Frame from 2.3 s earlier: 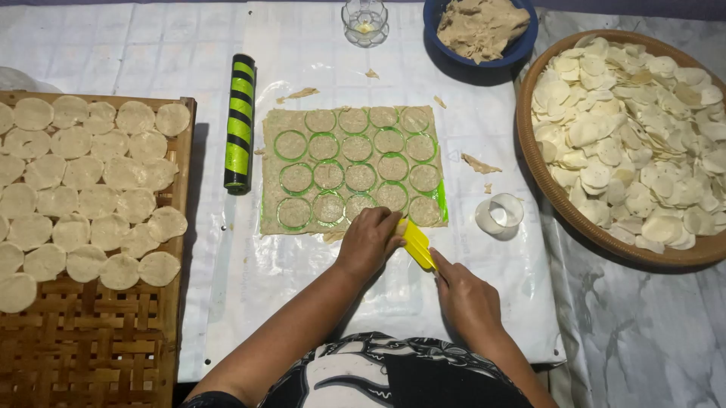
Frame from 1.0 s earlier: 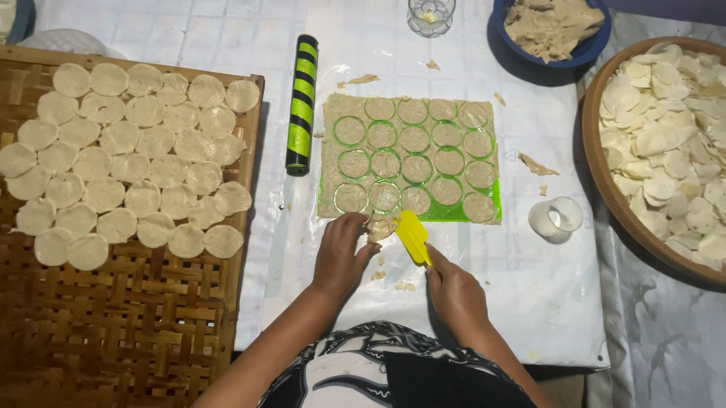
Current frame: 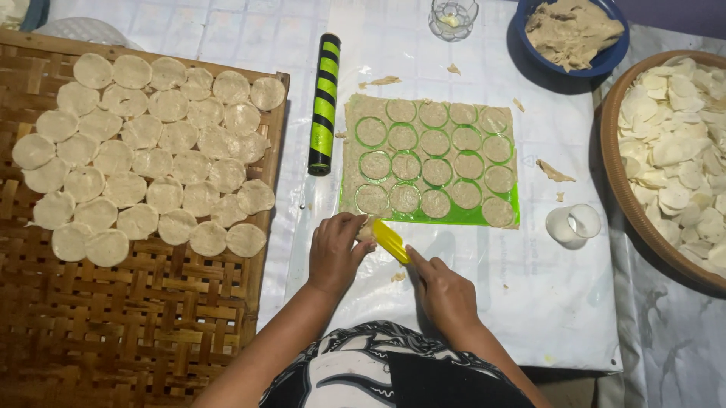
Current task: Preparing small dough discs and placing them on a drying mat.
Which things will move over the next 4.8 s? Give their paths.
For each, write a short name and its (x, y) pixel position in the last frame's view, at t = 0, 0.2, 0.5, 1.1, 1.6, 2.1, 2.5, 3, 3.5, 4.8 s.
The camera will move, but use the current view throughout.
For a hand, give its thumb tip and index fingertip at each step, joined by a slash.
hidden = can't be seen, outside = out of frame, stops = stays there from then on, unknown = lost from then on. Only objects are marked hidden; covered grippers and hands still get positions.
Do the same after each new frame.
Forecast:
yellow plastic spatula: (390, 241) (396, 245) (413, 222) (378, 245) (361, 230) (388, 177) (363, 199) (372, 183) (396, 237) (445, 225)
clump of dough scraps: (365, 231) (361, 236) (345, 231) (336, 216) (329, 211) (330, 210) (331, 210) (336, 209) (351, 235) (427, 70)
left hand: (374, 246)/(366, 219) (362, 243)/(362, 228) (351, 233)/(343, 218) (340, 221)/(332, 206) (334, 218)/(326, 203) (337, 217)/(328, 204) (342, 219)/(328, 198) (345, 222)/(331, 197) (350, 248)/(349, 230) (429, 75)/(426, 75)
right hand: (418, 274)/(407, 247) (430, 278)/(418, 252) (437, 263)/(432, 233) (403, 266)/(402, 251) (393, 235)/(390, 232) (418, 196)/(409, 184) (395, 207)/(385, 196) (405, 191)/(394, 183) (430, 251)/(421, 237) (475, 252)/(469, 238)

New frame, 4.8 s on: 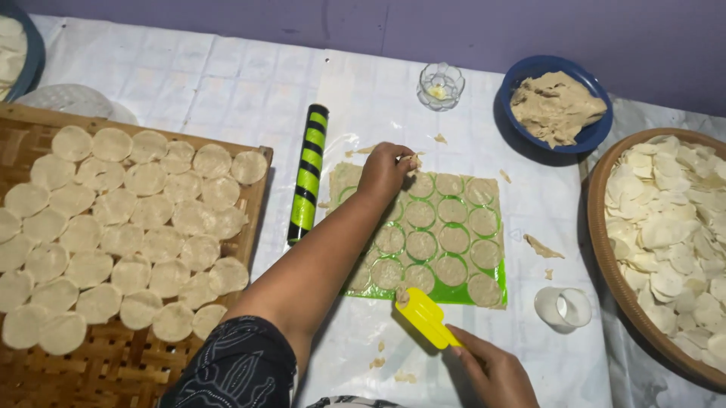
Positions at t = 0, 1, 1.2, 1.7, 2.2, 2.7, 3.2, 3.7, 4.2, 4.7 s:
yellow plastic spatula: (427, 318) (370, 271) (351, 276) (342, 215) (409, 141) (407, 168) (361, 187) (445, 164) (479, 174) (515, 166)
clump of dough scraps: (410, 163) (435, 158) stops
strip of excess dough: hidden (337, 225) (335, 252) (328, 197) (381, 148) (401, 149) hidden hidden hidden hidden
left hand: (413, 164)/(410, 162) (319, 222)/(317, 200) (310, 246)/(306, 215) (310, 262)/(313, 230) (310, 262)/(313, 230) (306, 262)/(309, 229) stops
right hand: (457, 354)/(452, 334) (405, 303)/(395, 280) (379, 302)/(372, 281) (374, 239)/(364, 224) (433, 169)/(428, 156) (432, 195)/(424, 183) (387, 208)/(376, 193) (470, 186)/(459, 174) (497, 192)/(491, 202) (529, 205)/(526, 187)

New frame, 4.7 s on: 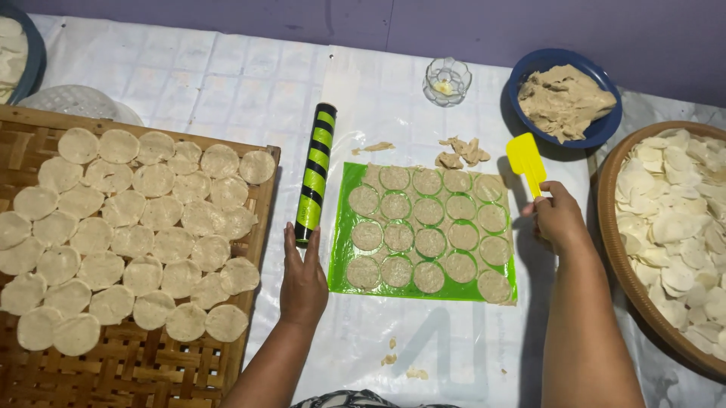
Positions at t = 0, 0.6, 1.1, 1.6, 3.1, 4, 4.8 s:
yellow plastic spatula: (528, 162) (538, 284) (533, 263) (504, 265) (509, 220) (488, 160) (524, 179)
left hand: (314, 265)/(316, 228) (309, 264)/(312, 232) (332, 277)/(319, 243) (331, 282)/(316, 251) stops
right hand: (542, 202)/(539, 184) (559, 335)/(552, 309) (550, 309)/(542, 284) (529, 307)/(518, 278) (534, 260)/(522, 238) (521, 191)/(504, 178) (553, 206)/(545, 195)

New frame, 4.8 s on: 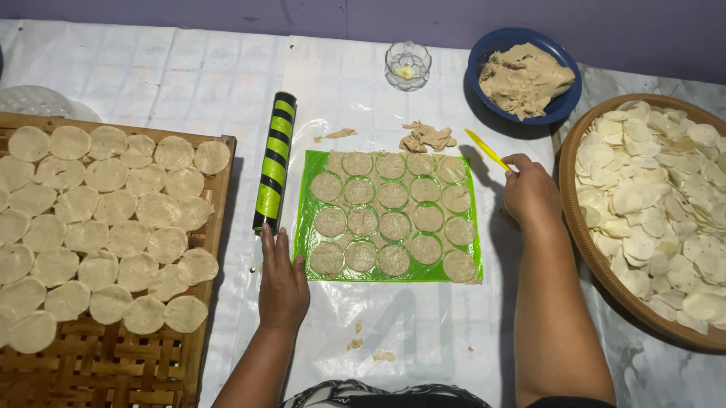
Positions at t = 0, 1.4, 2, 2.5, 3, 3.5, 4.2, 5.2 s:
yellow plastic spatula: (485, 150) (487, 164) (486, 156) (469, 156) (440, 102) (502, 188) (495, 276) (454, 152)
left hand: (299, 256)/(283, 230) (297, 257)/(284, 232) (296, 256)/(282, 231) (300, 255)/(281, 226) (301, 257)/(283, 229) (298, 253)/(282, 225) (284, 262)/(280, 235) (334, 302)/(332, 270)
right hand: (513, 174)/(507, 164) (477, 202)/(490, 199) (482, 179)/(482, 181) (472, 194)/(478, 194) (444, 140)/(448, 140) (514, 234)/(516, 210) (483, 307)/(496, 296) (446, 182)/(437, 188)

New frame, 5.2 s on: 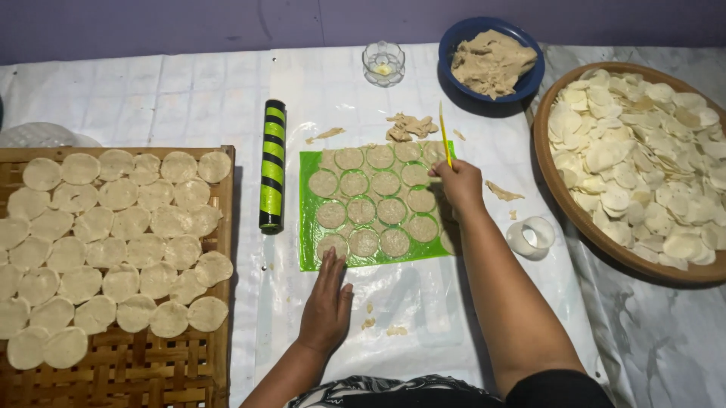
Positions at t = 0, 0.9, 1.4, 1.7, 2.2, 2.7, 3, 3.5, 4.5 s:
yellow plastic spatula: (445, 138) (483, 189) (441, 279) (455, 283) (481, 279) (496, 256) (487, 259) (485, 266) (467, 267)
left hand: (350, 286)/(344, 257) (348, 283)/(342, 255) (345, 288)/(340, 259) (345, 286)/(339, 259) (344, 286)/(338, 259) (344, 285)/(338, 259) (343, 287)/(338, 259) (342, 279)/(342, 254) (426, 226)/(433, 240)
right hand: (440, 167)/(432, 173) (495, 225)/(497, 203) (458, 314)/(460, 290) (472, 314)/(473, 297) (495, 308)/(496, 289) (508, 288)/(515, 260) (498, 289)/(506, 266) (493, 295)/(499, 270) (489, 323)/(471, 270)

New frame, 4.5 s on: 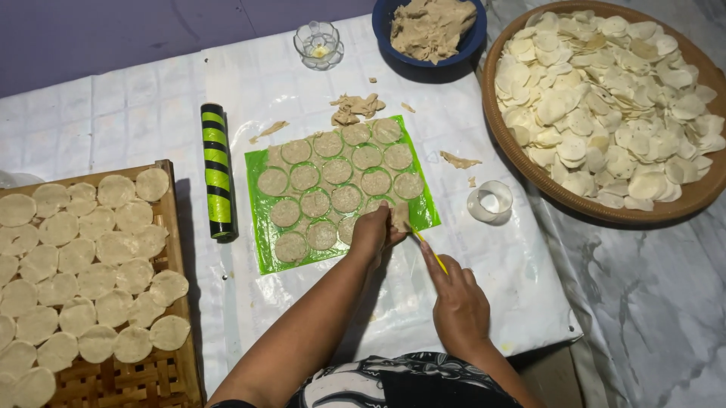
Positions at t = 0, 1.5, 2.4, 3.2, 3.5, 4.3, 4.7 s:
yellow plastic spatula: (422, 241) (376, 242) (378, 249) (437, 218) (430, 211) (360, 236) (305, 283)
round dough disc: (399, 216) (109, 374) (75, 380) outside stops
round dough disc: (408, 185) (408, 185) (408, 185) (408, 185) (408, 185) (337, 222) (284, 277)
left hand: (384, 204)/(394, 216) (88, 386)/(91, 373) (35, 401)/(26, 392) (265, 306)/(260, 285) (262, 305)/(256, 285) (260, 277)/(302, 273) (257, 289)/(263, 273)
right hand: (452, 293)/(425, 244) (402, 280)/(395, 254) (399, 281)/(395, 259) (456, 250)/(449, 233) (456, 243)/(444, 227) (401, 268)/(379, 251) (354, 297)/(324, 287)

